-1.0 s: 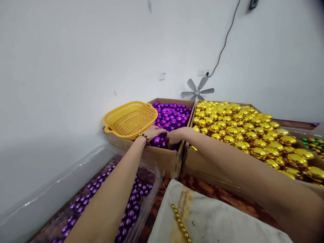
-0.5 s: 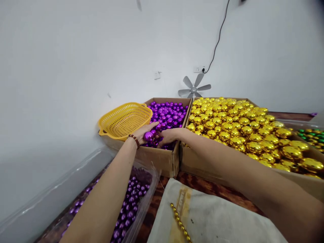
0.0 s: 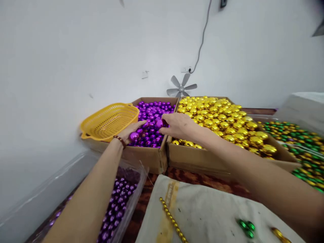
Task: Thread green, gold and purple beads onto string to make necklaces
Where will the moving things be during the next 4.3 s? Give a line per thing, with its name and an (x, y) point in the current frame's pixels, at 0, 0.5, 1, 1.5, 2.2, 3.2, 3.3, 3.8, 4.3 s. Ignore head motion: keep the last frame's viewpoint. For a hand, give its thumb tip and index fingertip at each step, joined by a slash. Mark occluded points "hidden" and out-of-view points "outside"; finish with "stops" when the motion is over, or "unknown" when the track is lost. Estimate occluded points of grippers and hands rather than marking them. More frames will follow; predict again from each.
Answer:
large purple bead: (134, 137) (177, 176) (191, 206) stops
large purple bead: hidden (205, 153) (243, 175) (310, 215) stops
large purple bead: (160, 125) (199, 179) (232, 186) (232, 186) (232, 186) (232, 186) (232, 186) (264, 196) (215, 190)
left hand: (149, 122)/(148, 125) (190, 152)/(186, 150) (192, 176)/(185, 172) (257, 138)/(253, 132) (249, 130)/(238, 125) (201, 195)/(199, 182) (205, 196)/(201, 181) (229, 214)/(230, 201) (200, 192)/(203, 178)
right hand: (162, 133)/(165, 127) (203, 185)/(202, 179) (243, 168)/(236, 167) (256, 142)/(256, 133) (249, 131)/(247, 130) (229, 202)/(220, 185) (250, 198)/(240, 186) (259, 198)/(246, 184) (214, 193)/(207, 180)

